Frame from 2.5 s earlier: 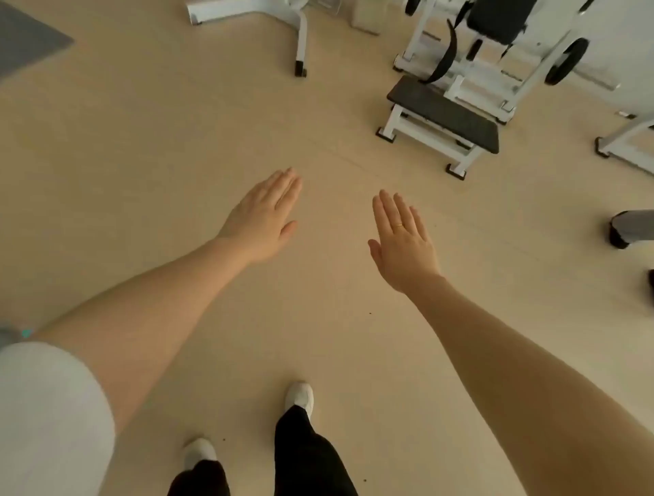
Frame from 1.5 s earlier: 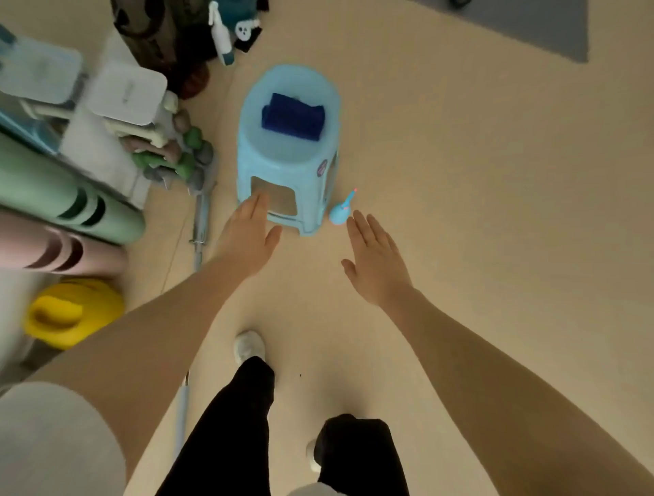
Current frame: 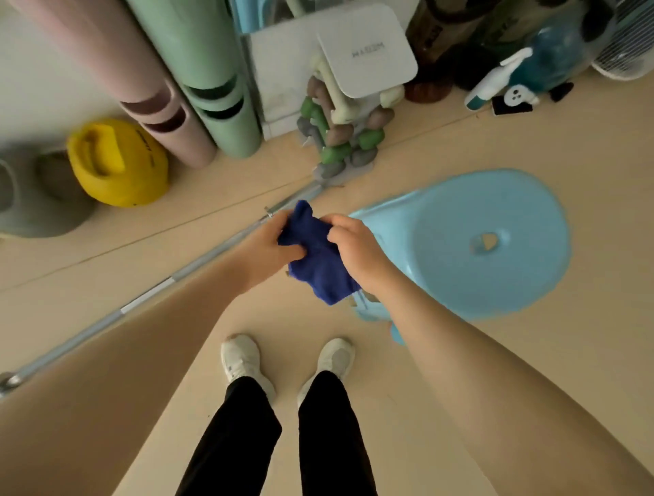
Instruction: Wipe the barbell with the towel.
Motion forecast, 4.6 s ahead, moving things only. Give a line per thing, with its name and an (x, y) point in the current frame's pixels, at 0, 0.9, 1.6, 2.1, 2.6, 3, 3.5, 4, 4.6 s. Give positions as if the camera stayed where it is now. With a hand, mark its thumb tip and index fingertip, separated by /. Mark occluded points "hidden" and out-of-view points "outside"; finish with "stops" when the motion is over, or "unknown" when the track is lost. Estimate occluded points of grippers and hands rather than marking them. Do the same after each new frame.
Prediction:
dark blue towel: (319, 256) (284, 180) (294, 189) (306, 183) (306, 181) (283, 191) (285, 182) (280, 191) (289, 194)
steel barbell: (148, 296) (148, 296) (146, 301) (142, 303) (140, 302) (137, 300) (134, 292) (135, 297) (144, 305)
left hand: (296, 254)/(301, 229) (259, 213)/(257, 204) (272, 217)/(263, 206) (272, 218)/(263, 207) (269, 215)/(260, 206) (266, 209)/(258, 203) (261, 200)/(256, 193) (270, 210)/(260, 194) (279, 220)/(265, 202)
right hand: (314, 234)/(302, 238) (291, 191)/(289, 176) (298, 199)/(289, 187) (307, 194)/(297, 183) (300, 190)/(295, 183) (291, 202)/(282, 190) (291, 193)/(281, 183) (285, 196)/(278, 189) (292, 187)/(296, 184)

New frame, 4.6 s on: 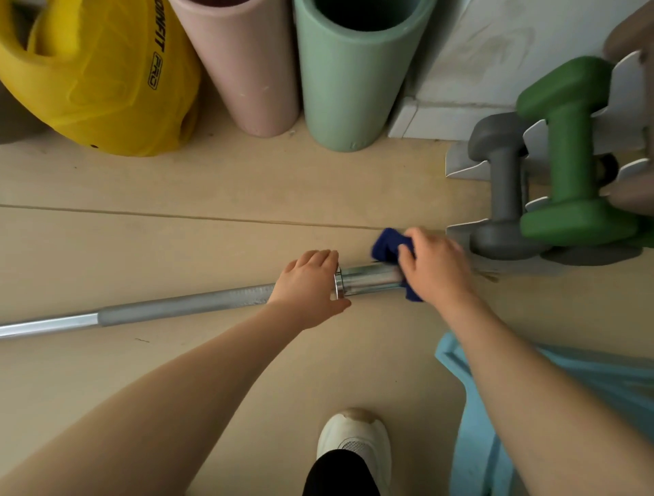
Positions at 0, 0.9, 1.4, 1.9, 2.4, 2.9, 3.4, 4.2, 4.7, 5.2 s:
dark blue towel: (399, 256) (417, 267) (372, 269) (451, 279) (383, 300) (328, 258) (339, 271) (329, 271) (300, 284) (256, 291)
steel barbell: (48, 325) (57, 342) (46, 338) (48, 336) (55, 334) (29, 335) (32, 336) (31, 330) (39, 331) (53, 329)
left hand: (352, 296)/(341, 248) (343, 354)/(335, 299) (347, 303)/(336, 263) (350, 302)/(340, 259) (339, 299)/(336, 255) (294, 301)/(297, 280) (283, 317)/(282, 303) (285, 283)/(283, 275) (194, 296)/(201, 248) (133, 309)/(136, 277)
right hand: (408, 243)/(415, 240) (423, 262)/(432, 263) (349, 280)/(355, 272) (468, 288)/(470, 292) (394, 295)/(400, 293) (332, 245)/(336, 251) (319, 283)/(322, 284) (295, 283)/(302, 286) (266, 299)/(265, 290) (268, 310)/(256, 294)

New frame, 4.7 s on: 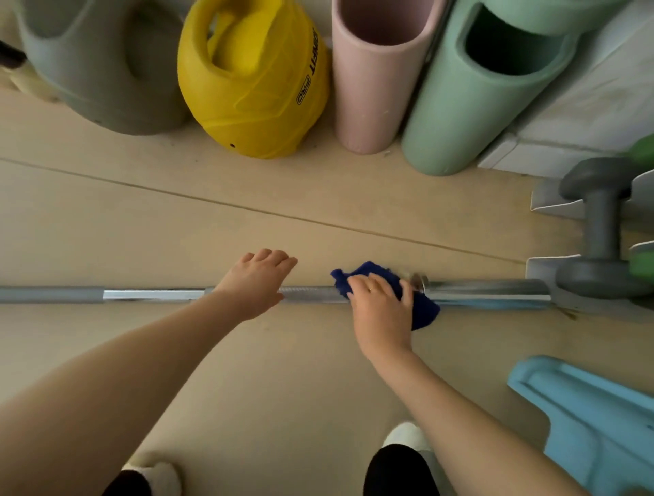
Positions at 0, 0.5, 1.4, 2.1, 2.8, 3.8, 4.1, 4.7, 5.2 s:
dark blue towel: (386, 289) (343, 290) (325, 301) (231, 294) (285, 299) (375, 301) (347, 306) (373, 292) (318, 287)
steel barbell: (155, 296) (149, 298) (149, 299) (153, 297) (148, 299) (151, 298) (151, 299) (152, 284) (155, 281)
left hand: (290, 285)/(301, 244) (234, 289)/(238, 262) (223, 298)/(226, 271) (212, 293)/(215, 285) (218, 296)/(219, 278) (270, 294)/(285, 281) (266, 294)/(284, 282) (254, 278)/(263, 253) (202, 284)/(209, 270)
right hand: (352, 299)/(353, 290) (353, 309)/(343, 293) (333, 308)/(321, 283) (226, 308)/(224, 287) (295, 301)/(290, 280) (391, 312)/(393, 285) (360, 317)/(357, 292) (382, 298)/(384, 274) (331, 289)/(336, 273)

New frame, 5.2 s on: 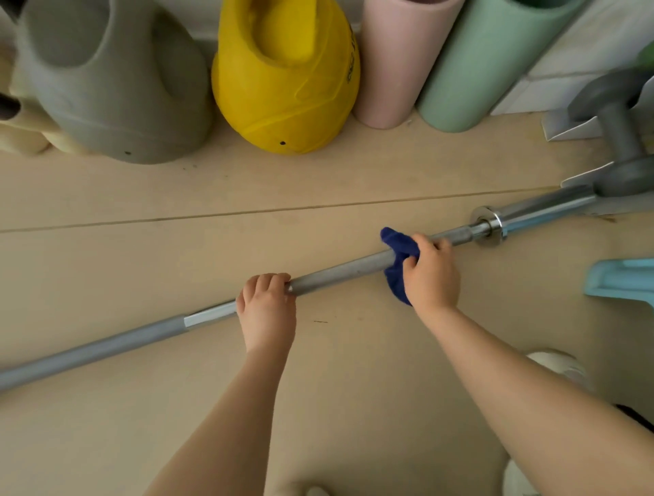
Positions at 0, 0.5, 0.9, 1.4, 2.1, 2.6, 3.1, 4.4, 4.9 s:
dark blue towel: (400, 261) (360, 269) (358, 267) (375, 261) (433, 240) (432, 242) (440, 234) (426, 244) (406, 267)
steel barbell: (237, 306) (237, 304) (236, 301) (234, 299) (238, 289) (241, 287) (240, 294) (243, 317) (241, 325)
left hand: (287, 294)/(286, 279) (284, 288)/(286, 275) (277, 283)/(285, 268) (277, 283)/(286, 268) (369, 254)/(376, 232) (362, 250)/(372, 233) (361, 263)/(370, 246) (359, 306)/(375, 280) (333, 296)/(323, 268)
right hand: (416, 258)/(413, 242) (372, 272)/(369, 248) (373, 261)/(366, 242) (389, 257)/(381, 237) (448, 240)/(445, 219) (450, 240)/(439, 220) (461, 224)/(453, 212) (456, 236)/(449, 228) (413, 253)/(406, 242)

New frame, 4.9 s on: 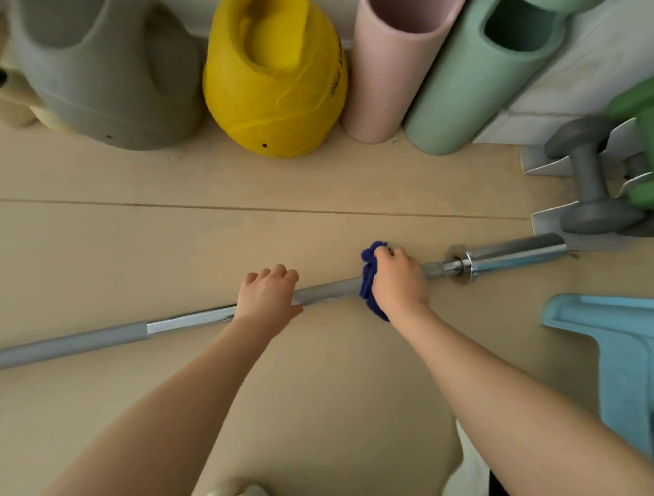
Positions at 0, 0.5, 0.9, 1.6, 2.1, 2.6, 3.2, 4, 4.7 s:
dark blue towel: (371, 278) (310, 302) (293, 306) (269, 305) (300, 302) (325, 282) (417, 263) (387, 270) (220, 339)
steel barbell: (201, 318) (204, 334) (205, 331) (202, 319) (203, 312) (202, 298) (197, 291) (201, 292) (212, 311)
left hand: (297, 300)/(291, 271) (270, 322)/(260, 307) (269, 321)/(253, 301) (263, 303)/(250, 286) (263, 312)/(264, 292) (252, 283)/(259, 273) (290, 280)/(286, 254) (298, 277)/(305, 261) (162, 327)/(155, 296)
right hand: (379, 266)/(375, 254) (323, 283)/(319, 276) (306, 302)/(301, 288) (273, 308)/(266, 294) (301, 303)/(294, 291) (323, 279)/(327, 253) (424, 261)/(421, 237) (384, 250)/(378, 246) (221, 329)/(219, 314)

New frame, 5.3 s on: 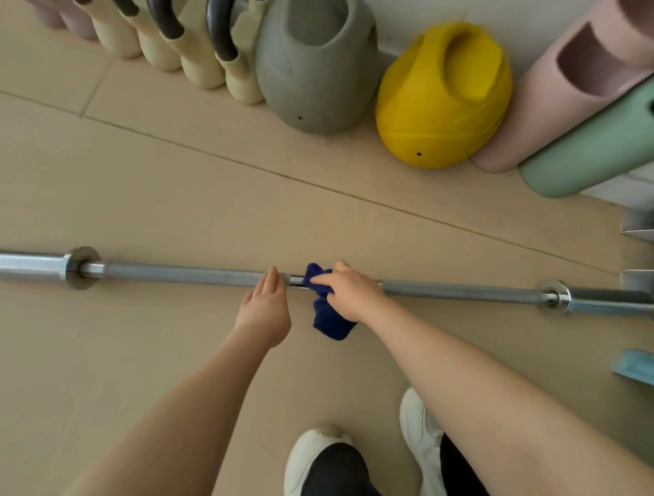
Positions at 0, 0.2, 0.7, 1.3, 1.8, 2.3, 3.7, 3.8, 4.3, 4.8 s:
dark blue towel: (327, 304) (411, 295) (344, 307) (326, 293) (297, 295) (303, 298) (315, 275) (326, 277) (384, 277) (334, 285)
steel barbell: (332, 284) (335, 281) (333, 280) (335, 278) (336, 283) (337, 283) (337, 264) (337, 264) (336, 262) (336, 273)
left hand: (273, 301)/(277, 266) (277, 305)/(277, 265) (267, 304)/(279, 263) (271, 281)/(281, 259) (277, 277)/(278, 265) (268, 309)/(267, 293) (275, 270)/(277, 250) (270, 275)/(273, 259) (274, 258)/(275, 249) (266, 263)/(280, 254)
right hand: (329, 290)/(313, 285) (408, 276)/(402, 279) (331, 297)/(321, 297) (340, 268)/(331, 266) (301, 265)/(295, 266) (319, 281)/(323, 273) (322, 279)/(322, 256) (334, 272)/(333, 251) (392, 266)/(394, 258) (354, 258)/(355, 262)

